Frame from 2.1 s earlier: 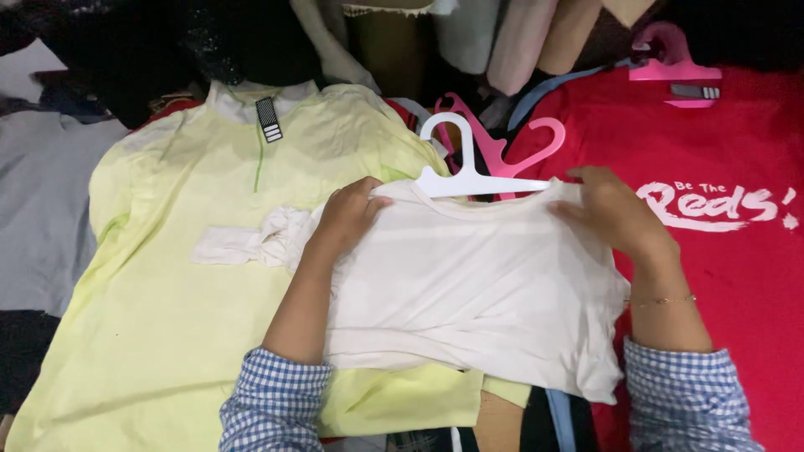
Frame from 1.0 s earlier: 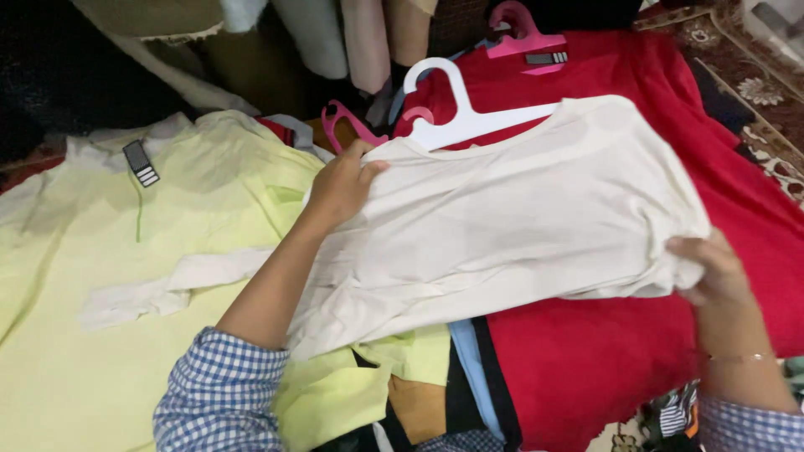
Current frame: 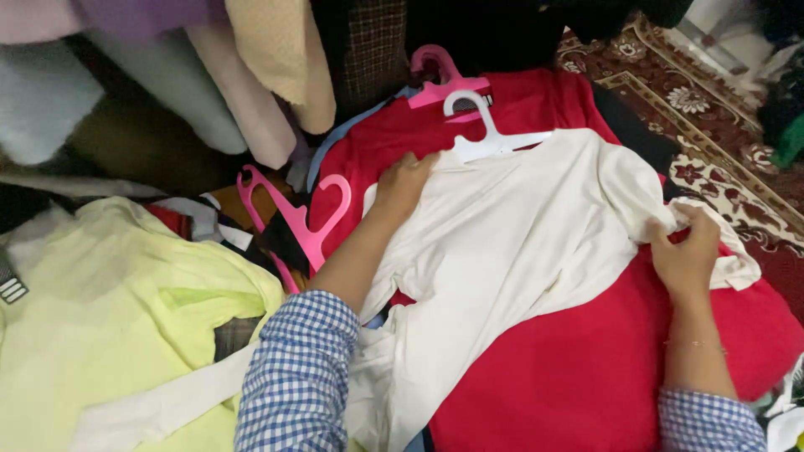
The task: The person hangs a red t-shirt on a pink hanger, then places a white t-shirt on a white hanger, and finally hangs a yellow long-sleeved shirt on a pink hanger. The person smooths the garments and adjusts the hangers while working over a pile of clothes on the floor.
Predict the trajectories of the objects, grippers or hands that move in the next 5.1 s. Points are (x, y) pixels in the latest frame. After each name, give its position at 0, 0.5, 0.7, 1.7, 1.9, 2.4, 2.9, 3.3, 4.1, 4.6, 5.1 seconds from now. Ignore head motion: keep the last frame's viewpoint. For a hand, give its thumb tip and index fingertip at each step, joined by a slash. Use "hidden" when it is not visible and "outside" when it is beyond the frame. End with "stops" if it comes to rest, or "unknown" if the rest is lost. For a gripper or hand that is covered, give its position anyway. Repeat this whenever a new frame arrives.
white long-sleeved shirt: (502, 245) (471, 148) (468, 153) (448, 165) (440, 168) (444, 175) (440, 175) (488, 195) (499, 214) (508, 258) (509, 260)
white plastic hanger: (495, 142) (460, 61) (454, 74) (442, 80) stops
left hand: (425, 171)/(435, 154) (399, 108)/(414, 85) (389, 110)/(412, 92) (435, 238)/(418, 258) (426, 225)/(425, 233) (410, 236)/(407, 240) (400, 245)/(392, 223) (395, 251)/(395, 224) (420, 279)/(399, 250) (457, 388)/(463, 368) (430, 409)/(446, 394)
right hand: (655, 225)/(674, 207) (653, 224)/(672, 209) (643, 226)/(659, 209) (488, 207)/(483, 205) (477, 204)/(474, 205) (527, 226)/(520, 227) (515, 224)/(519, 221) (657, 223)/(654, 223) (672, 251)/(676, 232) (707, 331)/(695, 308) (743, 328)/(729, 314)

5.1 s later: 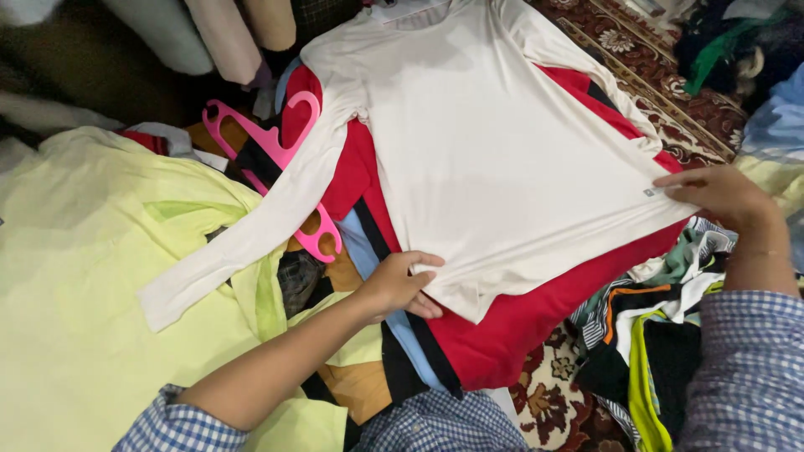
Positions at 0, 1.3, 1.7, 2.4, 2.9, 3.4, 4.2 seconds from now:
white long-sleeved shirt: (484, 157) (492, 164) (490, 168) (492, 177) (502, 172) (506, 170) (493, 163)
left hand: (432, 273)/(443, 264) (496, 277)/(502, 246) (480, 366)/(508, 293) (496, 394)/(517, 368) (420, 220)/(416, 189) (386, 156)/(388, 144) (310, 167)/(288, 140)
right hand: (668, 192)/(658, 185) (638, 153)/(642, 163) (626, 194)/(655, 206) (678, 218)/(698, 194) (435, 225)/(428, 196) (407, 246)/(396, 208) (403, 244)/(392, 208)

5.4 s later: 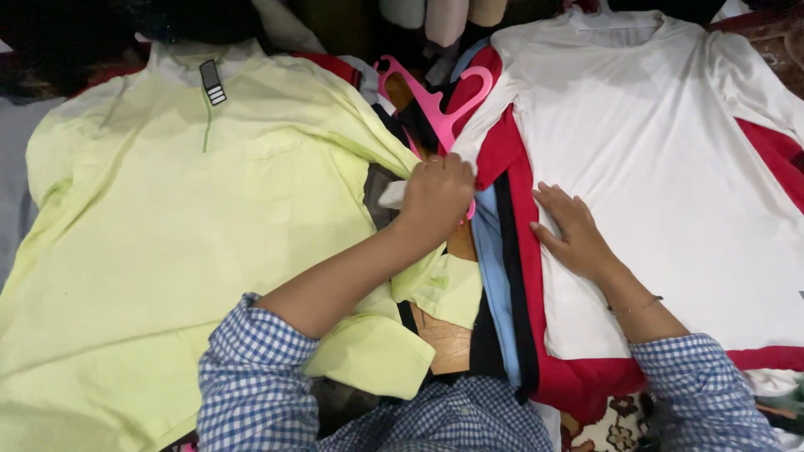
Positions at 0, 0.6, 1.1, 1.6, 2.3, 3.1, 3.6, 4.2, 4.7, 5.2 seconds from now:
white long-sleeved shirt: (653, 188) (648, 181) (524, 135) stops
yellow zip-neck long-sleeved shirt: (195, 232) (195, 232) (195, 232) (196, 248) (176, 232) (162, 234) (178, 239) (251, 202) (325, 156) (399, 155)
left hand: (458, 177)/(462, 174) (482, 247)/(504, 215) (209, 191)/(213, 176) (42, 221)/(27, 207) (21, 206)/(24, 211) (7, 226)/outside outside (75, 133)/(84, 136) (175, 61)/(195, 51) (236, 114)/(243, 113)
right hand: (532, 227)/(532, 194) (573, 206)/(562, 181) (363, 188)/(350, 179) (350, 187)/(357, 175) (354, 173)/(367, 184) (350, 164)/(343, 145) (379, 166)/(369, 150) (484, 95)/(473, 102) (584, 14)/(572, 19) (692, 112)/(683, 109)

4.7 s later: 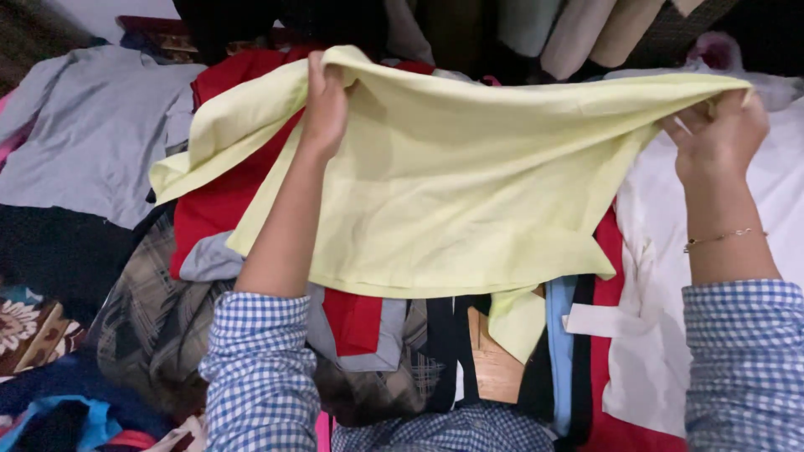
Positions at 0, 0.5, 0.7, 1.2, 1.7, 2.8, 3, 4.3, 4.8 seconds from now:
yellow zip-neck long-sleeved shirt: (459, 176) (517, 183) (515, 214) (522, 251) (509, 293) (502, 289) stops
left hand: (330, 62)/(346, 56) (371, 118)/(377, 118) (355, 190)/(358, 178) (335, 261)/(348, 256) (331, 303)/(327, 316) (499, 213)/(502, 199) (494, 216)/(504, 197) (504, 195)/(497, 208) (509, 205)/(510, 205)
right hand: (733, 80)/(716, 82) outside (790, 267)/(795, 251) (774, 319)/(763, 327) (743, 349)/(712, 384) (515, 204)/(511, 198) (520, 204)/(510, 201) (514, 210)/(515, 204) (508, 223)/(510, 218)

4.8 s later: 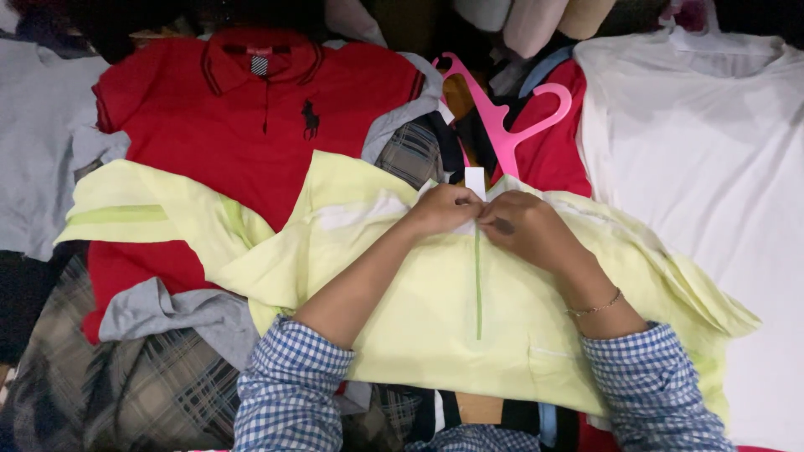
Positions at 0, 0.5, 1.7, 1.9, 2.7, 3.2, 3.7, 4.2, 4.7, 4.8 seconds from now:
yellow zip-neck long-sleeved shirt: (480, 295) (479, 296) (479, 298) (478, 299) (464, 300) (479, 297) stops
pink plastic hanger: (500, 129) (500, 129) (500, 129) (500, 129) (500, 129) (500, 129) (500, 129) (496, 102) (528, 108) (543, 117)
left hand: (484, 208)/(485, 205) (484, 208)/(490, 205) (485, 209)/(488, 204) (484, 207)/(487, 203) (481, 199)/(483, 199) (484, 209)/(484, 199) (469, 198)/(474, 197) (473, 202)/(472, 202) stops
right hand: (484, 230)/(486, 225) (484, 228)/(489, 229) (485, 235)/(495, 236) (487, 243)/(497, 242) (483, 335)/(480, 338) (482, 256)/(483, 248) (518, 189)/(528, 191) (521, 156)/(524, 154) (578, 140)/(571, 143) (601, 150)/(593, 154)

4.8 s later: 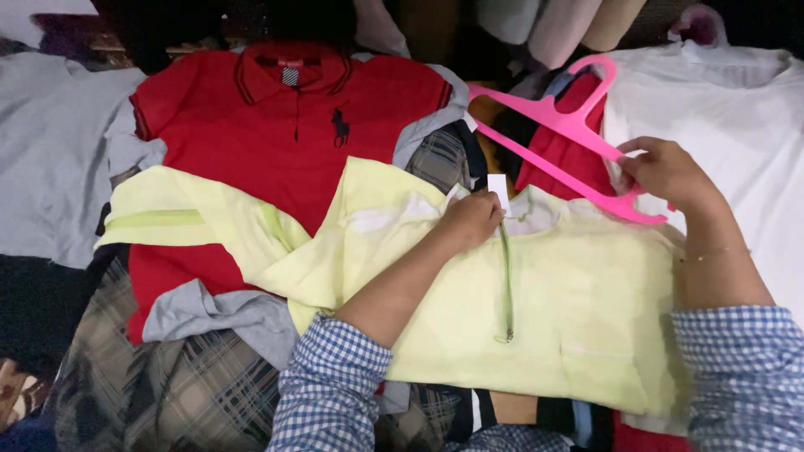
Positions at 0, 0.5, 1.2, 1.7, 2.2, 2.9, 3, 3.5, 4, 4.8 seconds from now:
yellow zip-neck long-sleeved shirt: (506, 301) (505, 295) (513, 301) (515, 303) (507, 300) (502, 301) (499, 303) (500, 303) (486, 301) (487, 306)
pink plastic hanger: (565, 128) (605, 138) (619, 222) (585, 216) (548, 216) (551, 223) (561, 222) (545, 220) (550, 218) (524, 225)
left hand: (502, 210)/(496, 215) (471, 237)/(482, 206) (437, 204)/(463, 213) (488, 200)/(513, 205) (501, 204)/(519, 203) (516, 205)/(536, 207) (516, 205)/(534, 207) (508, 199)/(530, 198) (366, 231)/(347, 205) (426, 207)/(437, 204)
right hand: (625, 158)/(616, 162) (687, 181)/(676, 171) (723, 232)/(711, 224) (684, 225)/(661, 218) (633, 225)/(611, 221) (643, 228)/(623, 229) (657, 228)/(634, 222) (633, 227)/(613, 224) (640, 224)/(619, 222) (606, 226)/(589, 224)

